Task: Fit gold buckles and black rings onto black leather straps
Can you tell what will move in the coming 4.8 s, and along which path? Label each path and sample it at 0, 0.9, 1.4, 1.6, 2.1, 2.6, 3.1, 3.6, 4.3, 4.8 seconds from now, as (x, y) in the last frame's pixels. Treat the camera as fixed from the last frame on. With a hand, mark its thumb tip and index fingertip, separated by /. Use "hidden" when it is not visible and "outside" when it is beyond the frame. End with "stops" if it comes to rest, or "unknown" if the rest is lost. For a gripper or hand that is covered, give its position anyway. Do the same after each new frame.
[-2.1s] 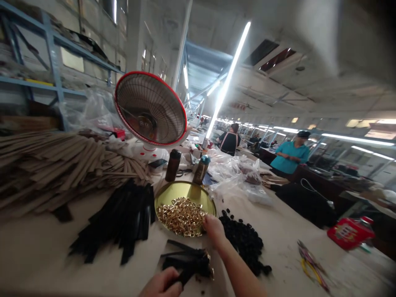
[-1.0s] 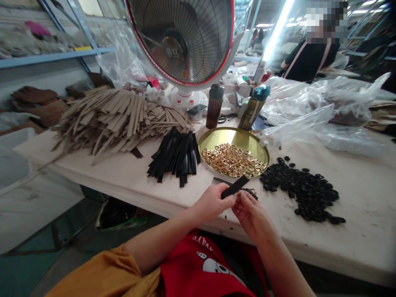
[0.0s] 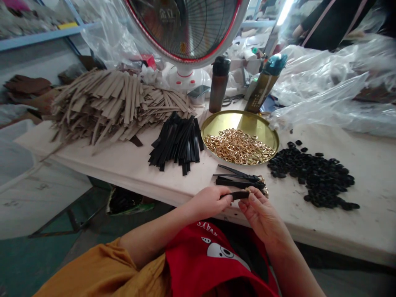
black leather strap: (239, 196) (242, 199) (240, 199) (242, 203) (247, 206) (246, 194) (244, 198) (240, 200) (243, 199) (240, 185)
gold buckle: (241, 191) (232, 200) (231, 201) (232, 204) (236, 204) hidden hidden hidden hidden hidden
left hand: (231, 197)/(231, 206) (237, 208)/(234, 209) (236, 206)/(234, 212) (235, 208)/(233, 216) (243, 211)/(235, 213) (245, 196)/(244, 201) (242, 200)/(240, 204) (240, 204)/(238, 208) (243, 202)/(240, 206) (243, 188)/(243, 191)
right hand: (249, 195)/(249, 189) (237, 203)/(236, 205) (239, 202)/(237, 206) (238, 208)/(238, 209) (243, 209)/(241, 212) (294, 176)/(290, 173) (292, 178)/(287, 177) (284, 170)/(284, 172) (280, 168)/(283, 166) (265, 176)/(262, 175)

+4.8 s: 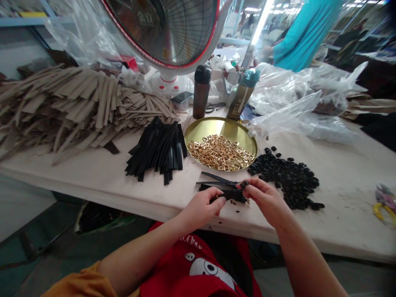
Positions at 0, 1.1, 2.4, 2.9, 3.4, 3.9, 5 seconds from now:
black leather strap: (222, 196) (217, 199) (223, 213) (223, 220) (228, 220) (226, 229) (225, 232)
gold buckle: hidden hidden hidden hidden (216, 217) (225, 219) (237, 235)
black ring: (244, 185) (226, 199) (227, 211) (224, 220) (223, 220) (224, 225) (219, 231)
left hand: (224, 200)/(225, 202) (216, 201)/(219, 200) (222, 216)/(219, 223) (220, 220)/(219, 225) (217, 224)/(221, 211) (222, 225)/(218, 223) (218, 235)/(220, 228)
right hand: (245, 185)/(242, 184) (227, 201)/(228, 197) (228, 211)/(228, 207) (227, 219)/(228, 218) (236, 218)/(228, 221) (225, 224)/(223, 225) (223, 226)/(224, 228)

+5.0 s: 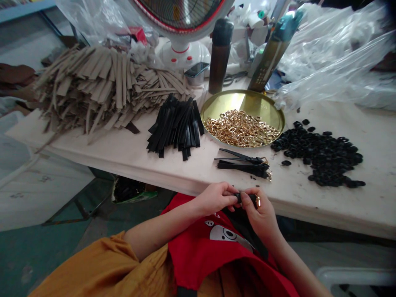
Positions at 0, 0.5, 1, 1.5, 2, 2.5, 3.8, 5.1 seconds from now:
black leather strap: (246, 199) (242, 207) (241, 201) (241, 198) (240, 208) (237, 206) (243, 211) (243, 209)
gold buckle: (258, 201) (255, 207) (256, 203) (256, 203) (254, 211) (252, 208) (260, 213) (260, 207)
black ring: (239, 198) (238, 206) (238, 201) (237, 197) (235, 207) (235, 205) (241, 211) (243, 209)
left hand: (238, 201)/(240, 195) (236, 208)/(240, 207) (240, 210)/(236, 210) (234, 201)/(231, 205) (233, 204)/(234, 208) (234, 211)/(229, 215) (239, 214)/(232, 222) (239, 214)/(231, 219)
right hand: (243, 193)/(244, 196) (241, 205)/(241, 208) (244, 197)/(244, 198) (239, 198)/(239, 197) (236, 207)/(237, 210) (238, 204)/(238, 207) (246, 208)/(239, 200) (249, 202)/(241, 197)

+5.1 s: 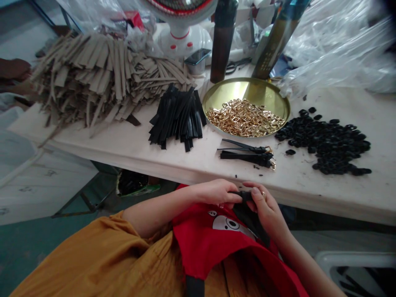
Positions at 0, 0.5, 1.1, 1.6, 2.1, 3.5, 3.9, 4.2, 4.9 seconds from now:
black leather strap: (246, 196) (246, 194) (253, 152) (240, 151) stops
gold buckle: (263, 195) (266, 175) (270, 154) (261, 150) (266, 149) stops
black leather strap: hidden hidden hidden (168, 99) (250, 160) (257, 177) (250, 175) (246, 173) (262, 163)
left hand: (242, 201)/(234, 206) (244, 199)/(236, 205) (248, 150)/(244, 146) (177, 109)/(173, 109) (225, 161)/(217, 163) (255, 177)/(254, 187) (252, 175)/(251, 180) (248, 173)/(247, 179) (261, 166)/(260, 172)
right hand: (252, 189)/(243, 185) (253, 189)/(247, 178) (262, 149)/(264, 139) (256, 153)/(264, 138) (289, 157)/(279, 159) (285, 175)/(277, 167) (302, 152)/(303, 146) (289, 151)/(288, 147) (296, 156)/(294, 160)

